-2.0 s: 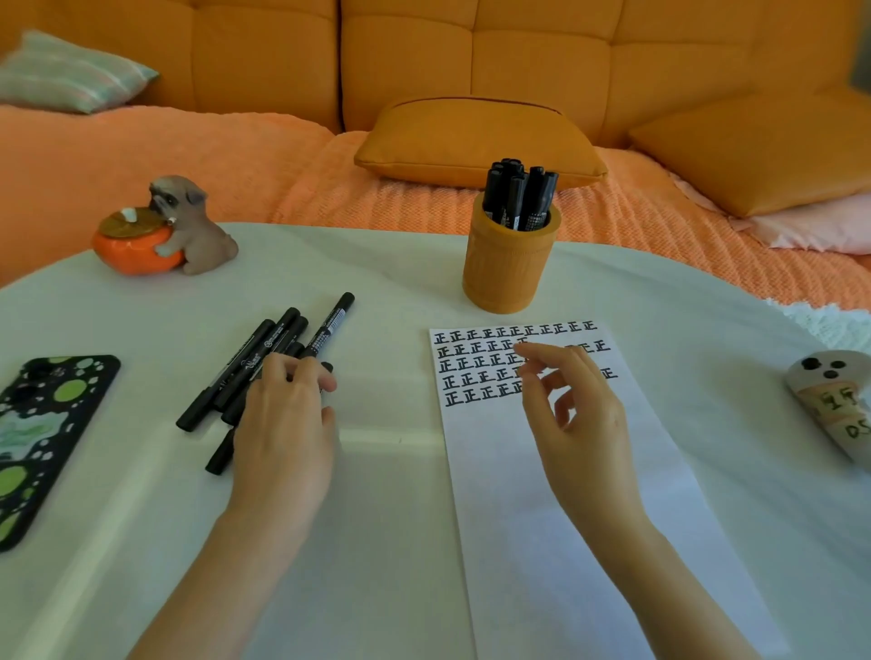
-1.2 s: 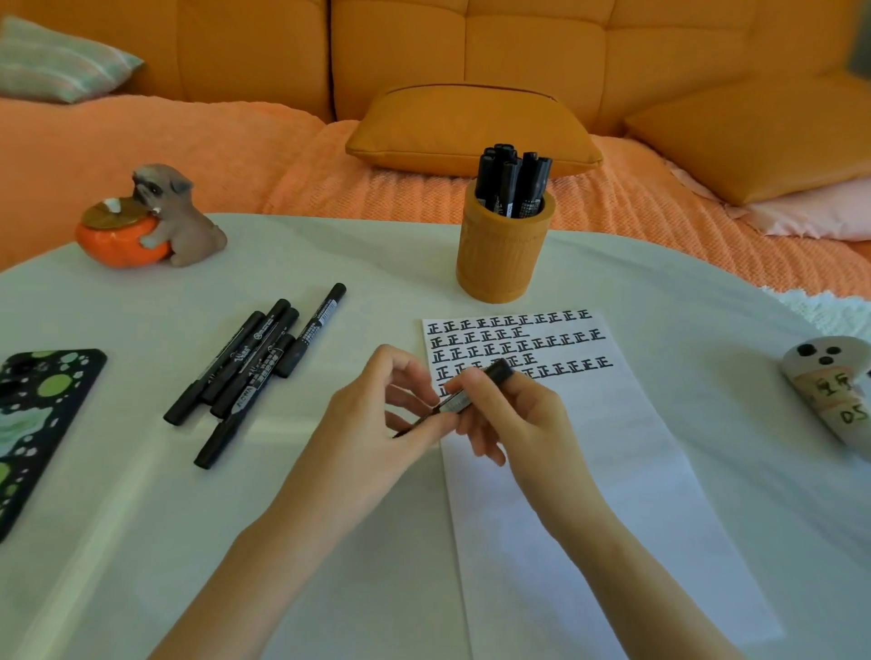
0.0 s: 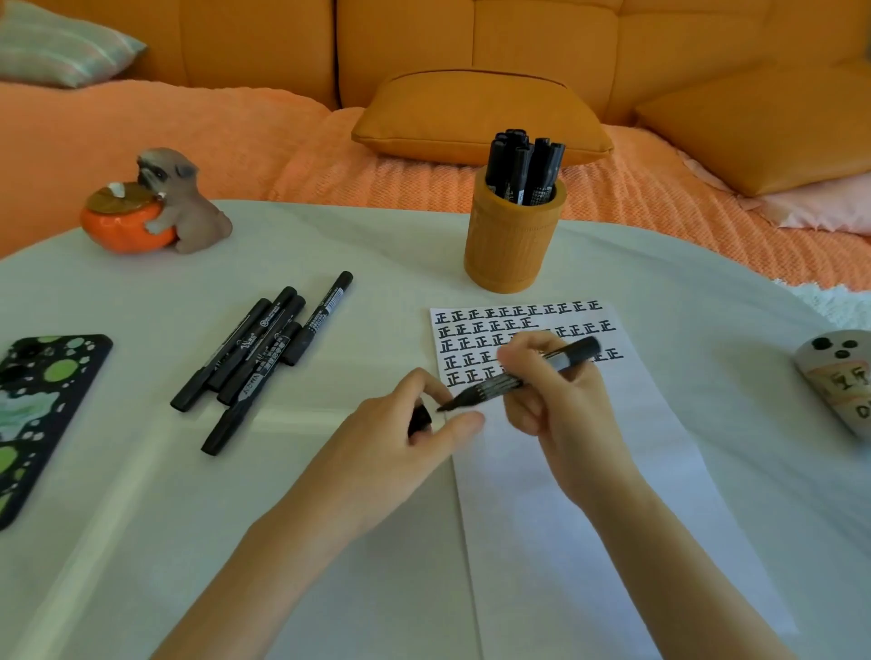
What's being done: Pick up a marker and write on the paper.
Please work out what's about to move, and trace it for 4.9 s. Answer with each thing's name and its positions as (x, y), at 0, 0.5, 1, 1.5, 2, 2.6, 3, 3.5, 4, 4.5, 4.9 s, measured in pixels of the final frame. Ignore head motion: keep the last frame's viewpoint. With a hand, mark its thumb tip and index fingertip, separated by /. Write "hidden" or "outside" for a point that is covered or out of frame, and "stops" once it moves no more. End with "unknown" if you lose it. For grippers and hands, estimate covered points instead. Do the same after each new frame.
left hand: (476, 410)/(458, 410) (453, 441)/(465, 427) stops
right hand: (501, 354)/(508, 362) (481, 351)/(496, 391) (479, 356)/(487, 385) (489, 355)/(496, 385) (485, 357)/(493, 390) (490, 360)/(506, 392) (492, 358)/(500, 387) (481, 360)/(492, 389) (487, 365)/(500, 390) (481, 366)/(490, 390) (497, 367)/(505, 389)

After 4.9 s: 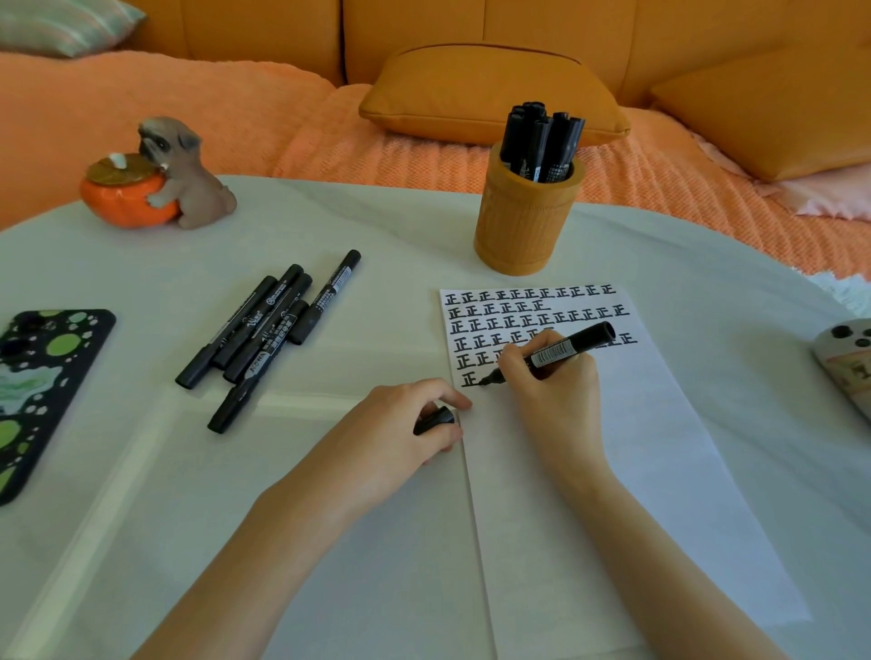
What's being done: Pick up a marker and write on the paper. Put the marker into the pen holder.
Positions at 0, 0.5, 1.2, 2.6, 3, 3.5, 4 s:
black marker: (547, 355) (561, 346) (543, 346) (469, 329) (517, 269) (610, 78) (572, 144)
left hand: (464, 424)/(479, 408) (466, 426)/(479, 404) (479, 396)/(461, 366) (462, 317)/(456, 356) (429, 286)/(457, 338) (424, 323)/(444, 351) (409, 328)/(429, 343)
right hand: (510, 349)/(517, 371) (518, 330)/(530, 362) (520, 318)/(544, 358) (464, 346)/(463, 321) (502, 280)/(514, 269) (614, 84)/(667, 13) (559, 163)/(578, 112)

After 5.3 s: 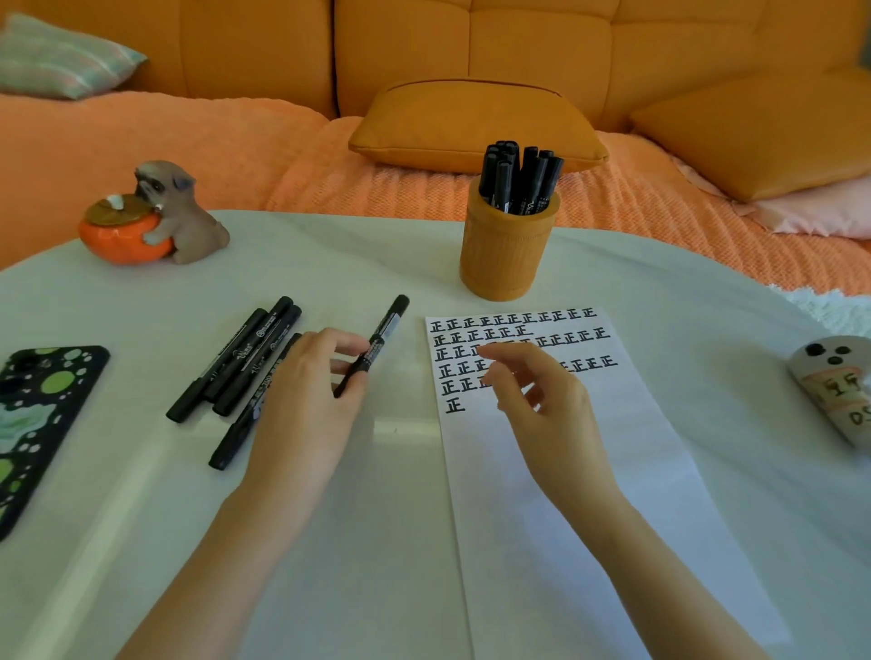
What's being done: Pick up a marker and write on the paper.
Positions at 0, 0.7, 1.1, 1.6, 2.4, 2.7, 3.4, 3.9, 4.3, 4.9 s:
black marker: (373, 346) (473, 380) (479, 369) (482, 371) (549, 362) (540, 371) (529, 375) (535, 375) stops
left hand: (357, 365)/(367, 342) (455, 395)/(461, 411) (459, 381)/(460, 411) (460, 379)/(466, 413) (458, 455)/(460, 435) (457, 465)/(465, 443) stops
right hand: (496, 367)/(475, 355) (472, 353)/(471, 375) (471, 347)/(471, 395) (475, 343)/(475, 393) (504, 344)/(510, 375) (498, 356)/(512, 394) (485, 362)/(494, 387) (498, 361)/(507, 390) stops

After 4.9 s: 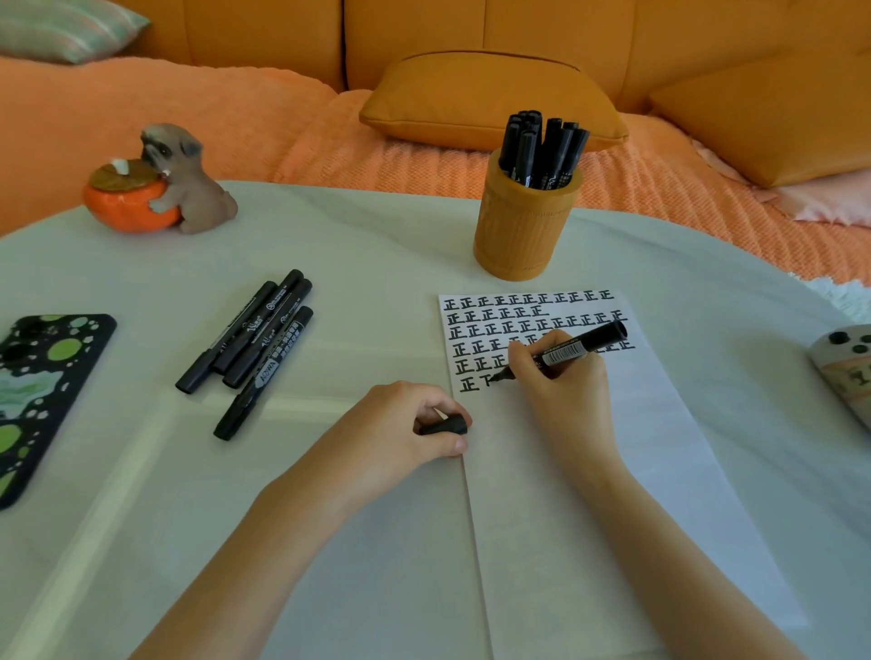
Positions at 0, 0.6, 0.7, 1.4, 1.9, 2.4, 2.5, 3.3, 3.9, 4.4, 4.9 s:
black marker: (559, 352) (553, 357) (554, 356) (559, 355) (572, 351) (568, 347) (568, 348) (541, 355) (488, 330) (502, 322) (609, 112)
left hand: (471, 444)/(479, 423) (472, 443)/(481, 423) (471, 443)/(479, 423) (473, 442)/(479, 423) (472, 442)/(478, 423) (483, 400)/(462, 375) (487, 404)/(467, 379) (510, 395)/(495, 386) (459, 342)/(458, 344) (464, 315)/(467, 353) (444, 340)/(463, 359)
right hand: (515, 343)/(527, 372) (507, 350)/(519, 371) (509, 351)/(517, 371) (515, 351)/(527, 372) (526, 342)/(535, 367) (521, 319)/(567, 363) (521, 323)/(563, 361) (509, 344)/(545, 375) (525, 306)/(532, 356) (488, 326)/(496, 316) (620, 103)/(678, 32)

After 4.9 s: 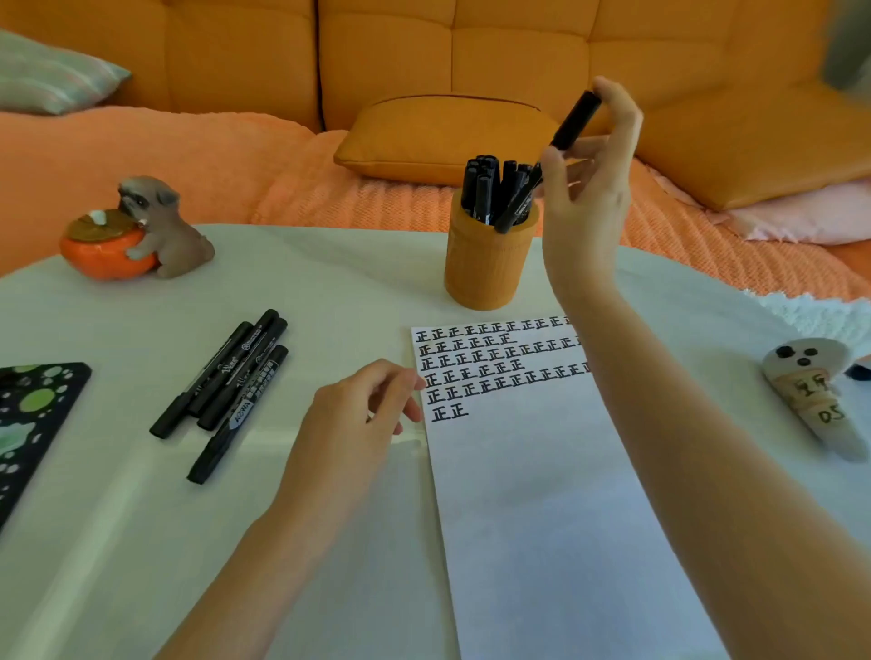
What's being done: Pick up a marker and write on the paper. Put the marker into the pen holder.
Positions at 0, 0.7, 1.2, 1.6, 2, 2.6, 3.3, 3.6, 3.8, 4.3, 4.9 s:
black marker: (547, 162) (518, 196) stops
black marker: (238, 414) (238, 414) (238, 414) (285, 377) (380, 388) (438, 392) (468, 394) (552, 357) (540, 371) (539, 376) (531, 377)
left hand: (411, 374)/(429, 391) (379, 375)/(396, 380) (295, 398)/(285, 366) (281, 403)/(275, 371) (385, 401)/(374, 377) (424, 409)/(419, 433) (459, 412)/(445, 421) (429, 422)/(442, 405) (448, 469)/(454, 454) stops
right hand: (560, 152)/(603, 91) (512, 223)/(529, 162) (477, 370)/(455, 355) (481, 375)/(460, 363) (442, 376)/(433, 381) (479, 351)/(463, 371) (444, 372)/(459, 393) (529, 335)/(511, 349) (493, 355)/(511, 390) (500, 362)/(516, 392) (491, 365)/(503, 397)

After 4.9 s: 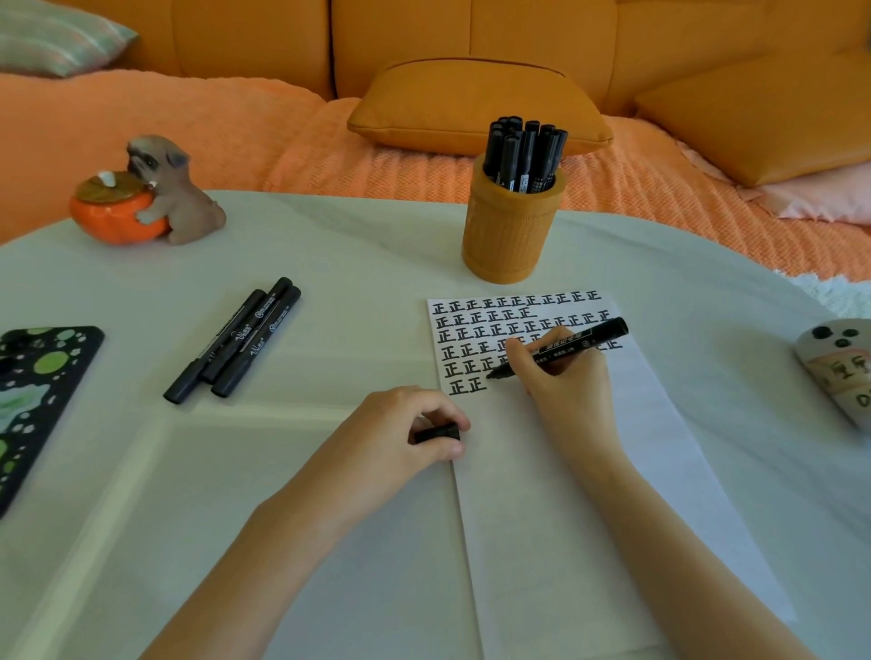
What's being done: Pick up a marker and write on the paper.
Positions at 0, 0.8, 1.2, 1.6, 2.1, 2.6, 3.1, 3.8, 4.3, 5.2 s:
black marker: (558, 350) (563, 350) (565, 351) (567, 350) (564, 351) (561, 352) (564, 353) (572, 351) (586, 339) (532, 360)
left hand: (469, 445)/(479, 429) (467, 444)/(477, 427) (467, 445)/(477, 429) (468, 445)/(477, 430) (467, 444)/(477, 430) (466, 445)/(477, 430) (467, 444)/(477, 428) (468, 445)/(476, 429) (463, 414)/(478, 397) (493, 405)/(466, 389)
right hand: (512, 338)/(524, 372) (520, 339)/(534, 370) (524, 346)/(541, 367) (526, 342)/(540, 371) (523, 340)/(537, 369) (519, 346)/(535, 374) (523, 347)/(540, 372) (533, 348)/(548, 369) (532, 319)/(547, 354) (502, 342)/(525, 381)

